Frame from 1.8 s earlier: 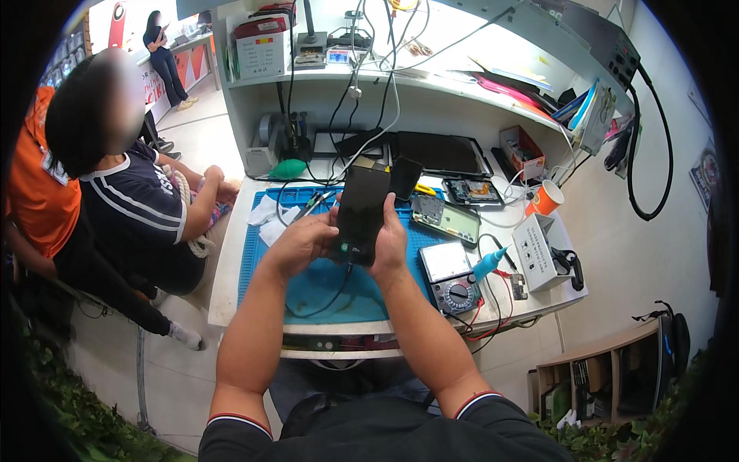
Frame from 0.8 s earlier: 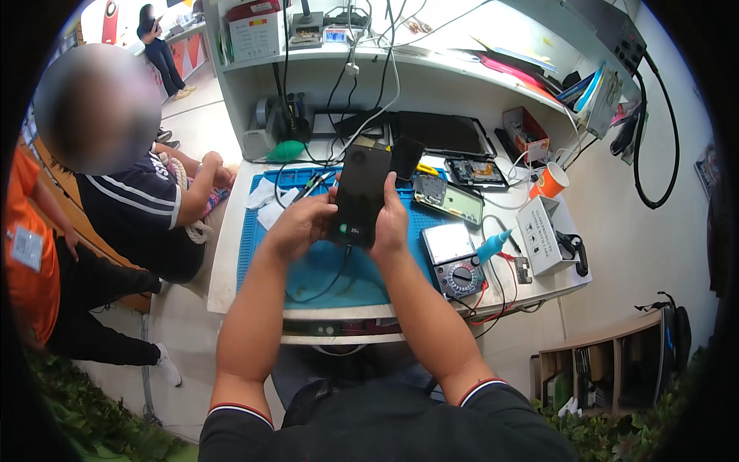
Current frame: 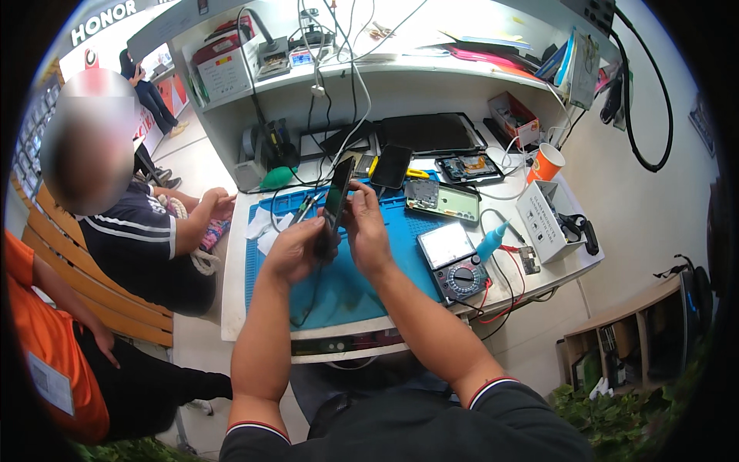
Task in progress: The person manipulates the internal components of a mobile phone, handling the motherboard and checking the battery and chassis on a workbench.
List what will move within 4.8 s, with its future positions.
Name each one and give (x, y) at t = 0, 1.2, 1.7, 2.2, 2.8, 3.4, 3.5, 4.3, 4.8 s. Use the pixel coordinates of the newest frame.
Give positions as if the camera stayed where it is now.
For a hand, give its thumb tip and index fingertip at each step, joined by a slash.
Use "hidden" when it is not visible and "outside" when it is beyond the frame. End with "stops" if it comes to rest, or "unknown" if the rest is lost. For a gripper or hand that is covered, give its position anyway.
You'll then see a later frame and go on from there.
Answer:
black charging cable: (304, 320) (294, 305) (310, 311) (312, 309) (319, 302) (321, 304) (321, 304) (315, 305) (307, 309)
left hand: (317, 217)/(333, 220) (311, 217)/(327, 218) (320, 218)/(328, 210) (322, 214)/(323, 207) (328, 215)/(325, 204) (338, 242)/(338, 215) (338, 242)/(338, 214) (337, 243)/(337, 211) (330, 241)/(327, 212)
right hand: (360, 193)/(344, 184) (332, 205)/(336, 183) (350, 204)/(339, 181) (340, 235)/(337, 182) (335, 236)/(341, 182) (341, 232)/(343, 181) (341, 233)/(344, 182) (336, 228)/(343, 180) (338, 221)/(348, 179)

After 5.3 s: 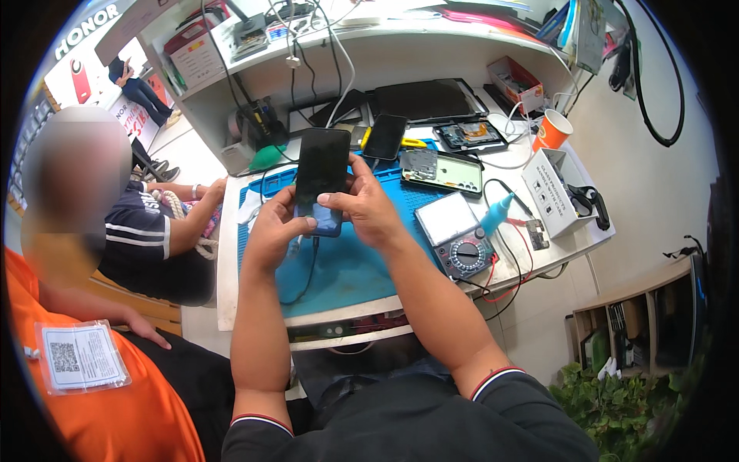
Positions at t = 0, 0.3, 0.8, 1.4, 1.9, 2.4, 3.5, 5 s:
black smartphone with open back: (322, 181) (325, 179) (333, 172) (325, 177) (324, 179) (328, 177) (296, 221) (318, 247)
black charging cable: (300, 296) (300, 292) (289, 288) (265, 233) (264, 234) (251, 253) (248, 291) (248, 291)
left hand: (314, 223)/(314, 188) (320, 224)/(318, 191) (304, 233)/(292, 226) (314, 234)/(306, 231) (314, 237)/(307, 237) (309, 276)/(297, 271) (309, 242)/(306, 213) (289, 238)/(300, 194)
right hand: (322, 200)/(330, 155) (323, 195)/(334, 151) (326, 184)/(344, 149) (320, 188)/(336, 153) (323, 194)/(333, 157) (327, 189)/(340, 154) (316, 245)/(307, 206) (312, 239)/(308, 231)

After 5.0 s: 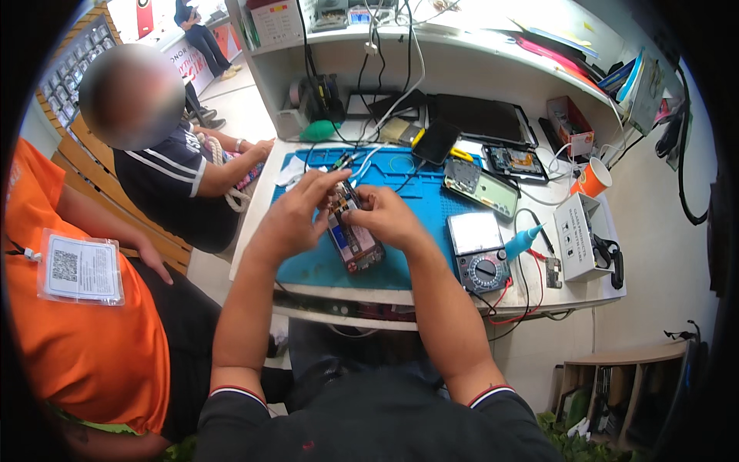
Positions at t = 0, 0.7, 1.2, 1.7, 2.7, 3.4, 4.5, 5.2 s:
black smartphone with open back: (350, 226) (364, 189) (349, 175) (347, 173) (348, 176) (347, 176) (335, 190) (336, 202)
left hand: (325, 210)/(348, 171) (345, 233)/(346, 194) (333, 225)/(332, 194) (332, 218)/(332, 174) (338, 215)/(344, 180) (338, 216)/(352, 188) (322, 174)/(353, 139) (328, 179)/(353, 160)
right hand: (345, 217)/(343, 209) (363, 179)/(362, 171) (347, 223)/(349, 163) (343, 224)/(346, 161) (348, 221)/(351, 161) (346, 217)/(356, 161) (344, 229)/(347, 168) (345, 235)/(347, 174)

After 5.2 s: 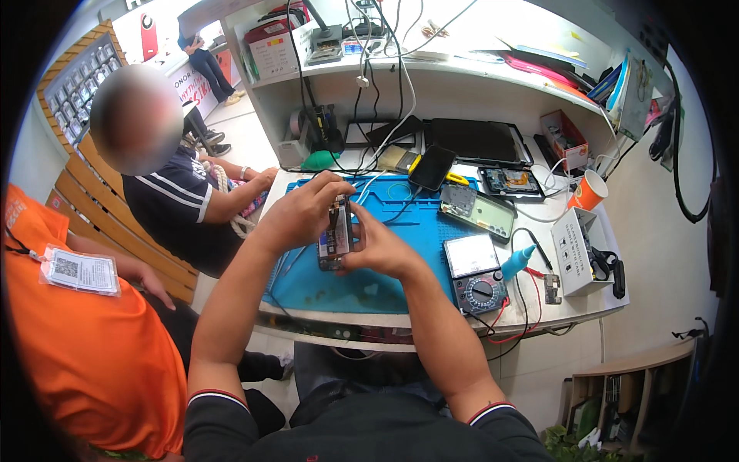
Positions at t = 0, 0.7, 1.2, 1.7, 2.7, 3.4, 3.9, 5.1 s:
left hand: (326, 209)/(349, 190) (322, 218)/(343, 195) (315, 204)/(329, 184) (321, 206)/(334, 190) (315, 225)/(333, 207) (322, 211)/(327, 198) (326, 220)/(333, 212) (308, 207)/(309, 192)
right hand: (344, 262)/(344, 203) (345, 269)/(339, 212) (343, 264)/(341, 204) (343, 263)/(342, 202) (344, 276)/(334, 217) (343, 271)/(337, 211) stops

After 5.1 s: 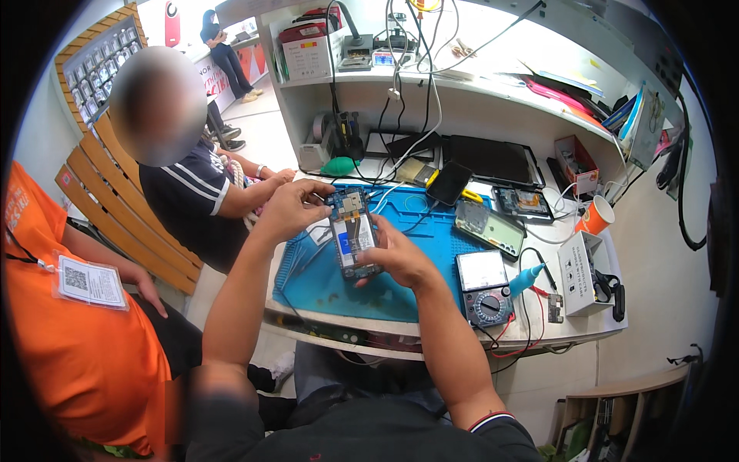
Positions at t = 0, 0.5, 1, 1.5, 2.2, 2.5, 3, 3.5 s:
left hand: (328, 211)/(330, 195) (337, 215)/(336, 201) (339, 212)/(339, 197) (331, 202)/(331, 193) (339, 210)/(334, 201) (338, 210)/(331, 204) (333, 219)/(326, 210) (338, 218)/(337, 204)
right hand: (358, 257)/(358, 219) (349, 252)/(372, 214) (353, 255)/(373, 216) (352, 253)/(375, 218) (353, 253)/(377, 222) stops

